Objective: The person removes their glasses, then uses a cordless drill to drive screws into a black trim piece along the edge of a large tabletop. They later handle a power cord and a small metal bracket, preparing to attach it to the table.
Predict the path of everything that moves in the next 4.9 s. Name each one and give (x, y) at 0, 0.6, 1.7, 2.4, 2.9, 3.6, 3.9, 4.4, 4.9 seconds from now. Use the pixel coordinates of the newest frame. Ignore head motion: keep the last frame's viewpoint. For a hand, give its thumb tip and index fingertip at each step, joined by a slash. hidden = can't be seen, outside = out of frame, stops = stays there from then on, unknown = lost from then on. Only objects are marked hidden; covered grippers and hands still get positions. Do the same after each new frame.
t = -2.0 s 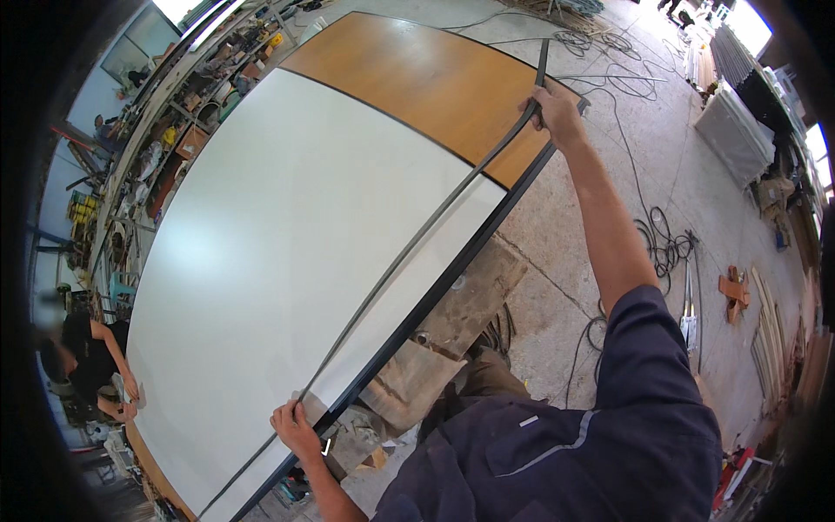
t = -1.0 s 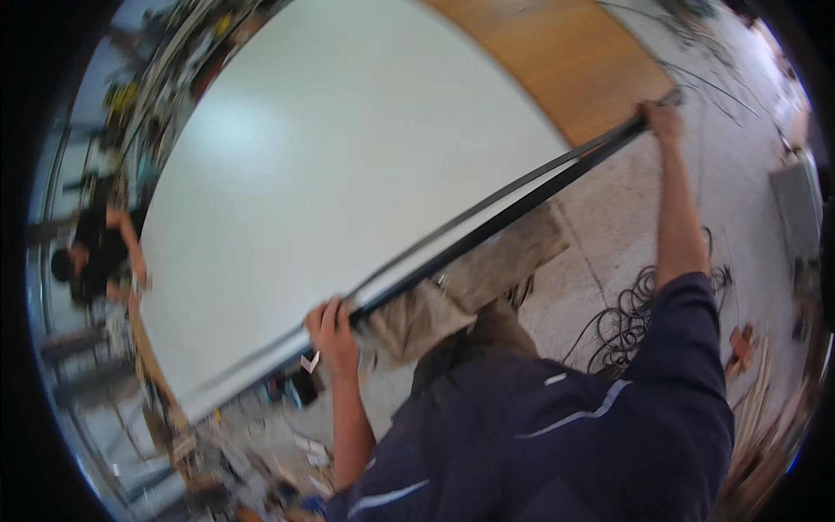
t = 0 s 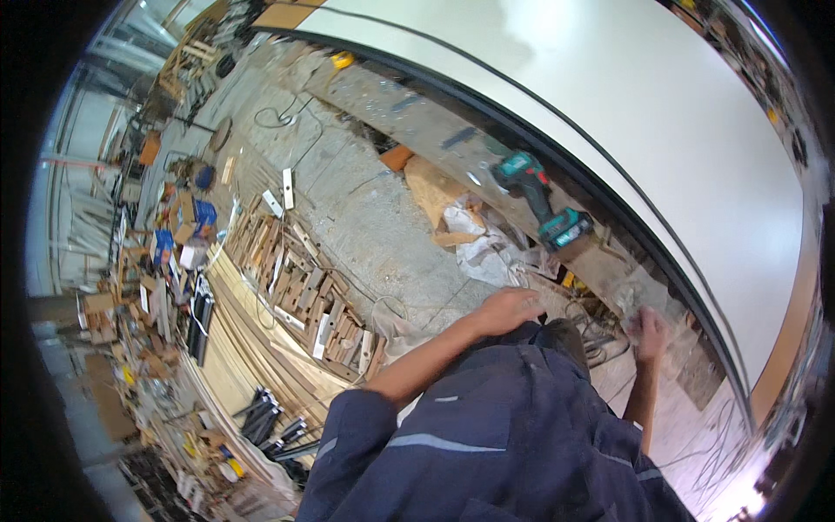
left hand: (539, 311)/(539, 296) (369, 299)/(372, 300) (269, 269)/(277, 274) (304, 264)/(305, 267) (305, 263)/(306, 265) (308, 261)/(308, 265) (307, 260)/(307, 263) (315, 259)/(314, 262) (313, 245)/(316, 248)
right hand: (646, 307)/(636, 313) (382, 227)/(379, 234) (338, 168)/(345, 170) (377, 171)/(389, 172) (380, 154)/(385, 155) (370, 78)/(367, 69) (361, 91)/(363, 83) (357, 166)/(363, 167) (342, 105)/(345, 104)

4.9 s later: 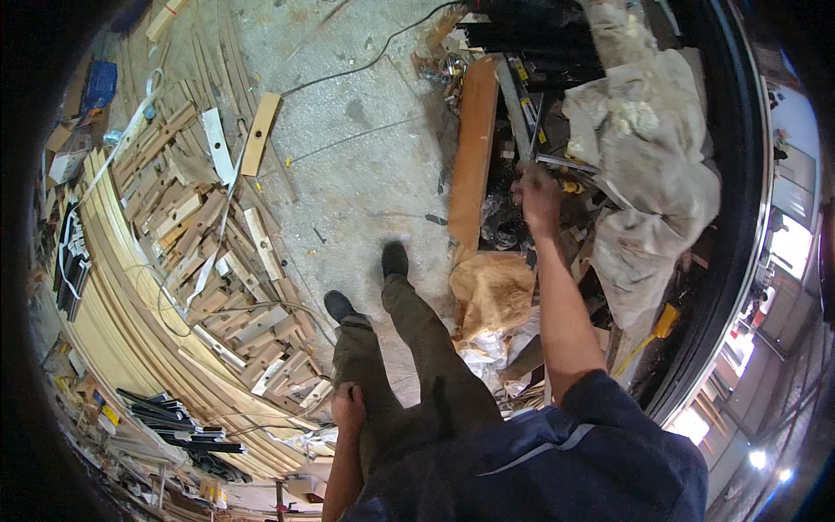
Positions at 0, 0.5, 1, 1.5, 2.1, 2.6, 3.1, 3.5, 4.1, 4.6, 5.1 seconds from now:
wooden slat with a hole: (578, 268) (578, 268) (578, 268) (578, 268) (578, 268) (586, 265) (599, 253) (585, 228) stops
left hand: (355, 387)/(352, 385) (356, 386)/(354, 387) (358, 381)/(356, 381) (354, 377)/(350, 376) (338, 383)/(333, 380) (334, 384)/(330, 382) (335, 380)/(332, 378) (338, 378)/(333, 377) (341, 376)/(337, 375) stops
right hand: (524, 178)/(522, 170) (525, 119)/(537, 105) (520, 135)/(534, 120) (515, 251)/(522, 237) (560, 298)/(569, 291) (572, 289)/(577, 292) (578, 275)/(582, 271) (539, 136)/(544, 129) (527, 109)/(536, 87) (536, 131)/(546, 127) (520, 82)/(529, 69)

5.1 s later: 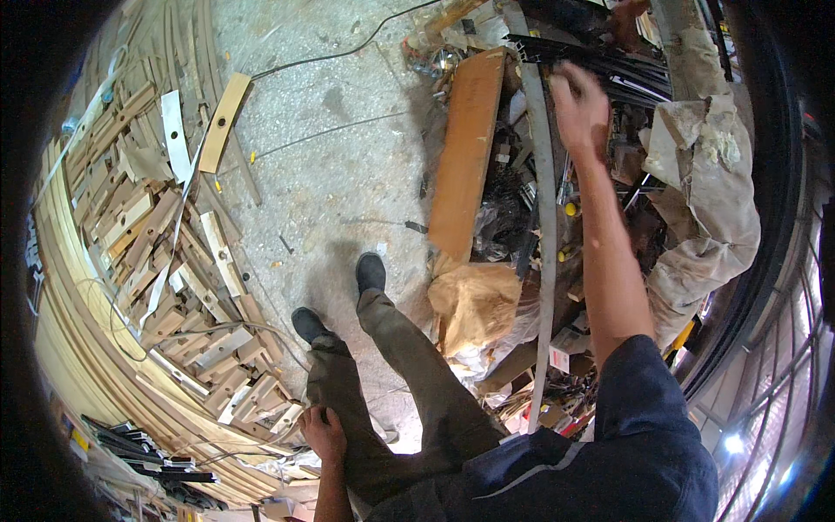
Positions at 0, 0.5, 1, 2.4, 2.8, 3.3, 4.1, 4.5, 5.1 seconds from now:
yellow and white labeled blade case: (545, 62) (545, 62) (545, 62) (475, 309) (472, 442) (420, 407) hidden hidden hidden
bundle of short black trim pieces: (594, 68) (613, 84) (613, 108) (613, 108) (613, 108) (613, 108) (613, 108) (586, 109) (615, 77)
left hand: (329, 412)/(323, 411) (330, 411)/(325, 411) (330, 411)/(324, 410) (349, 414)/(387, 386) (420, 490)/(430, 468) (399, 425)/(395, 422) (321, 425)/(311, 422) (329, 423)/(320, 420) (329, 419)/(321, 417)
right hand: (554, 78)/(560, 65) (529, 68)/(541, 79) (556, 52)/(565, 52) (527, 251)/(460, 230) (496, 436)/(455, 407) (452, 386)/(442, 376) (558, 189)/(565, 186) (551, 122)/(564, 130) (572, 165)/(578, 161)

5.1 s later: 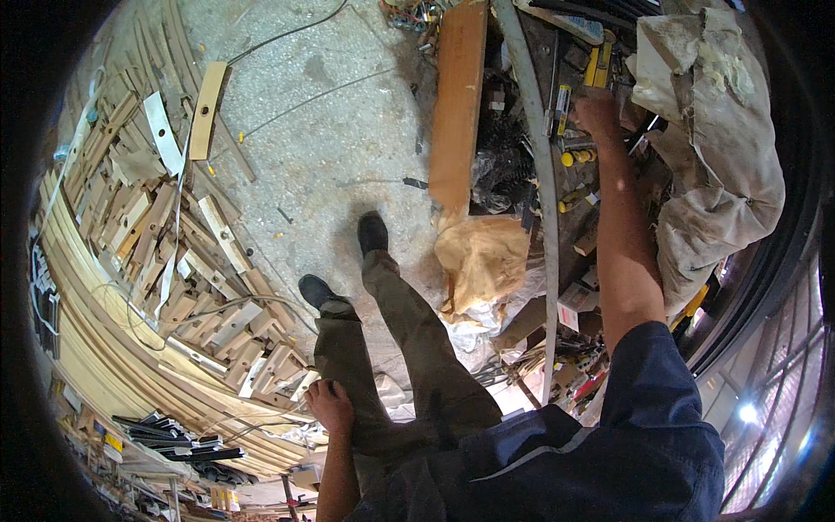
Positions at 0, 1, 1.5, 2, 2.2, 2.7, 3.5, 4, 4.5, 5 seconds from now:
yellow and white labeled blade case: hidden (488, 216) (426, 509) outside outside outside outside (626, 518) (564, 500) (358, 397)
left hand: (337, 386)/(330, 386) (368, 360)/(364, 335) outside/(362, 497) outside outside outside outside outside/(628, 521) (564, 514)/(549, 507) (353, 411)/(345, 409)
right hand: (566, 106)/(573, 101) (515, 177)/(509, 171) (470, 501)/(450, 472) outside outside outside outside (625, 518)/(633, 513) (571, 498)/(567, 485) (612, 406)/(619, 388)

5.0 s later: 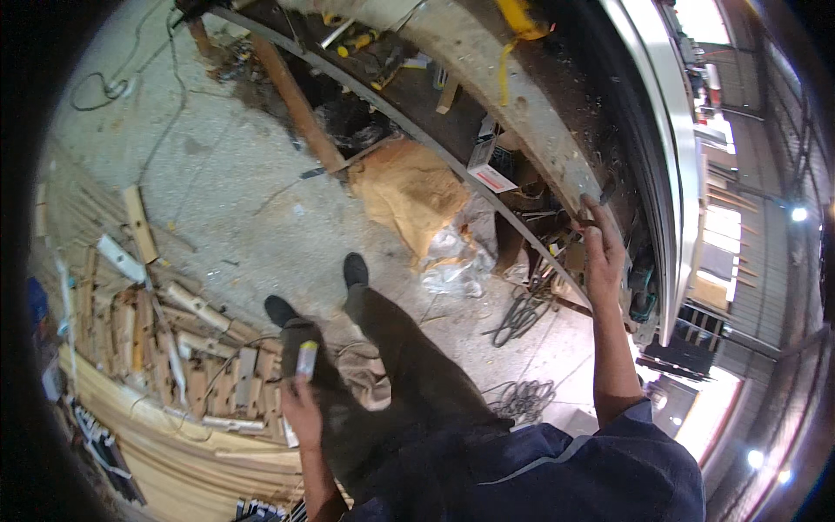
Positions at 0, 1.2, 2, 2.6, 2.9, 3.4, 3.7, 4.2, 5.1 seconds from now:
yellow and white labeled blade case: (305, 363) (286, 352) (281, 355) (289, 356) (288, 355) (349, 383) (395, 402) outside outside
left hand: (302, 378)/(302, 382) (284, 363)/(282, 367) (283, 367)/(269, 362) (285, 364)/(284, 369) (285, 365)/(284, 371) (338, 393)/(338, 386) (374, 435)/(373, 402) outside outside
right hand: (591, 230)/(587, 205) (599, 91)/(599, 90) (649, 206)/(655, 205) (642, 193)/(653, 196) (588, 252)/(591, 237) (386, 360)/(381, 336) (423, 384)/(406, 359) outside/(472, 476) (529, 461)/(470, 462)

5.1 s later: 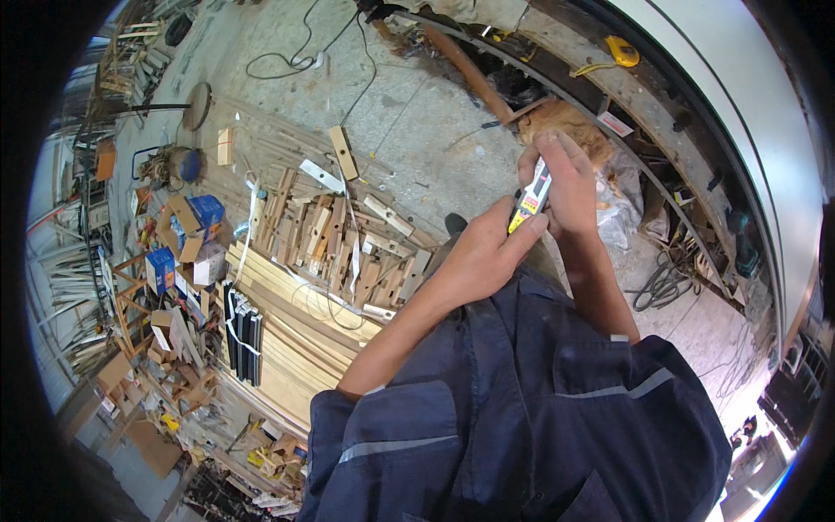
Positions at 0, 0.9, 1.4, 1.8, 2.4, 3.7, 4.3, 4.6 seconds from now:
yellow and white labeled blade case: (531, 198) (537, 183) (534, 191) (534, 191) (526, 175) (531, 172) (526, 180) (520, 183)
left hand: (540, 220)/(522, 227) (486, 225)/(495, 225) (516, 217)/(505, 226) (512, 225)/(503, 227) (494, 212)/(485, 216) (491, 241)/(485, 246) (487, 235)/(484, 243) (486, 243)/(477, 244)
right hand: (538, 136)/(526, 148) (555, 119)/(543, 133) (551, 132)/(537, 143) (553, 133)/(541, 140) (545, 119)/(532, 129) (545, 120)/(532, 127) (540, 128)/(525, 135) (533, 132)/(519, 140)

